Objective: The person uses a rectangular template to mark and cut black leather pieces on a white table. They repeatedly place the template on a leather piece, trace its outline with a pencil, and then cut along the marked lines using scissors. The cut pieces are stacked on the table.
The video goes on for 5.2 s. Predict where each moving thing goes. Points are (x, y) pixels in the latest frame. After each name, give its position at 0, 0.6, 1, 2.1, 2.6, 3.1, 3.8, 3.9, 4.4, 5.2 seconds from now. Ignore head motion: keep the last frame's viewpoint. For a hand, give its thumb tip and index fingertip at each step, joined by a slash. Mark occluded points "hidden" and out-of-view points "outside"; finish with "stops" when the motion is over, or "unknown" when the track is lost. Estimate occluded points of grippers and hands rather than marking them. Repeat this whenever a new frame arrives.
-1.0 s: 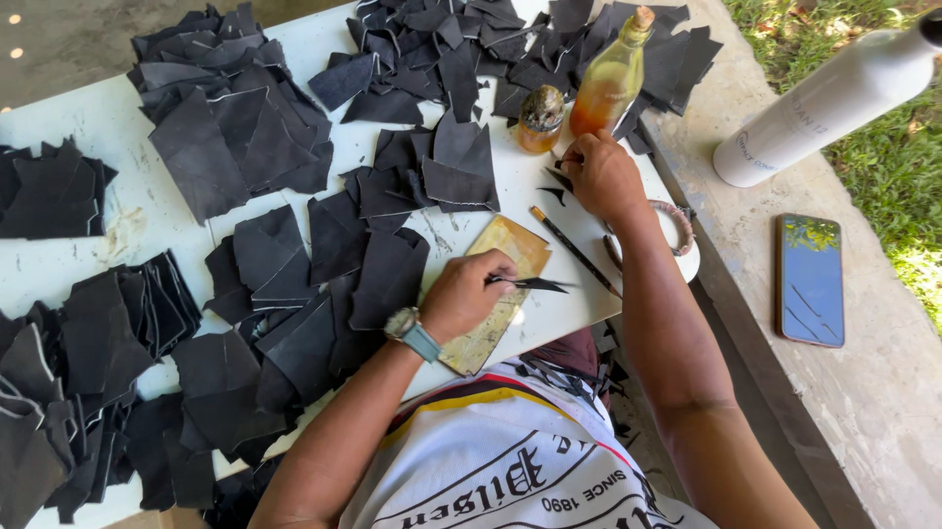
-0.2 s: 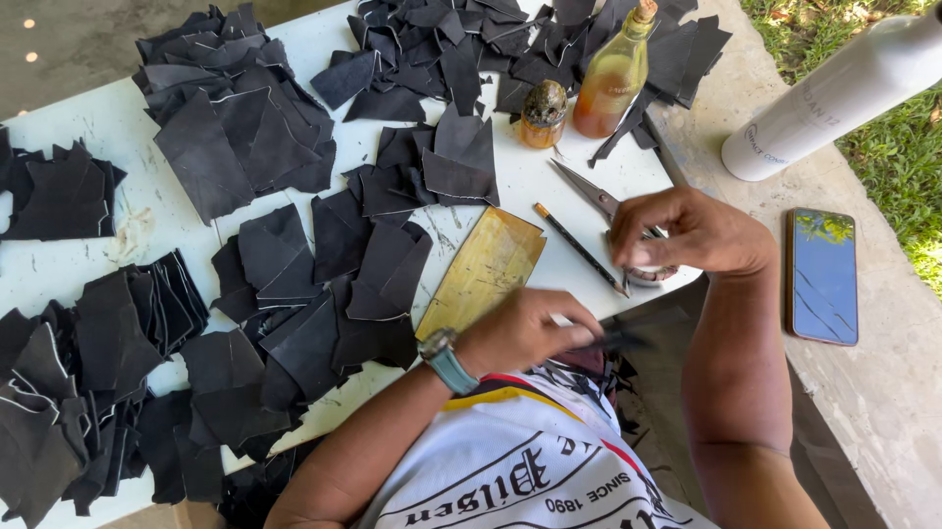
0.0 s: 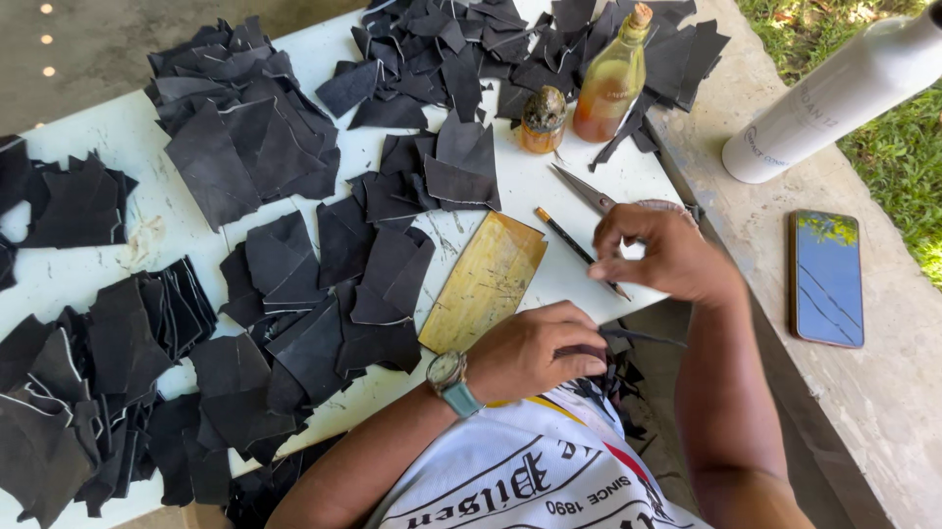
yellow rectangular template: (483, 285) (483, 285) (517, 276) (490, 286) (489, 290) (527, 260) (531, 271) (506, 285) stops
pointed black leather piece: (462, 163) (462, 163) (462, 163) (479, 161) (461, 142) (510, 292) (483, 290) (522, 300) (516, 266) (482, 296)
squarish black leather piece: hidden hidden hidden hidden hidden hidden hidden hidden (575, 316) (568, 285)
left hand: (593, 371)/(592, 353) (569, 353)/(579, 328) (524, 324)/(545, 296) (478, 177)/(450, 119) (442, 148)/(432, 126) (486, 279)/(490, 266) (461, 277)/(463, 261) (496, 284)/(499, 269) (491, 261)/(486, 251) (510, 340)/(513, 274)
right hand: (594, 278)/(601, 259) (597, 249)/(593, 236) (593, 238)/(589, 228) (509, 265)/(511, 230) (508, 264)/(506, 236) (547, 286)/(540, 229) (535, 304)/(543, 242) (535, 326)/(532, 257) (599, 310)/(624, 294) (582, 270)/(581, 250)

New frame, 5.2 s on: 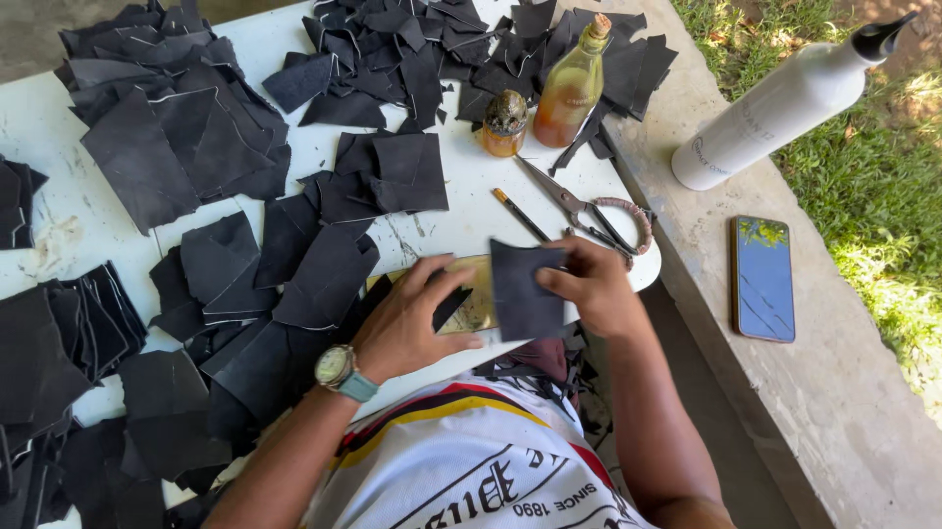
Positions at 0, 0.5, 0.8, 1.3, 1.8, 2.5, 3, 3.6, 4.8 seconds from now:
pointed black leather piece: (442, 306) (381, 305) (378, 300) (435, 304) (435, 304) (426, 304) (415, 293) (426, 292) (432, 293)
squarish black leather piece: (527, 291) (508, 271) (515, 281) (485, 242) (499, 273) (497, 274) (495, 270) stops
black pencil: (528, 223) (534, 226) (532, 216) (535, 205) stops
left hand: (472, 350)/(473, 282) (506, 320)/(476, 243) (507, 309)/(484, 242) (450, 224)/(445, 215) (469, 247)/(467, 232) (446, 275)/(436, 226) (409, 253)/(408, 225) (407, 243)/(407, 231) (413, 246)/(411, 233)
right hand: (540, 276)/(539, 256) (573, 275)/(567, 232) (570, 281)/(558, 233) (572, 273)/(563, 226) (577, 263)/(569, 237) (510, 301)/(495, 256) (493, 297)/(490, 260) (489, 296)/(487, 259) (484, 300)/(487, 260)

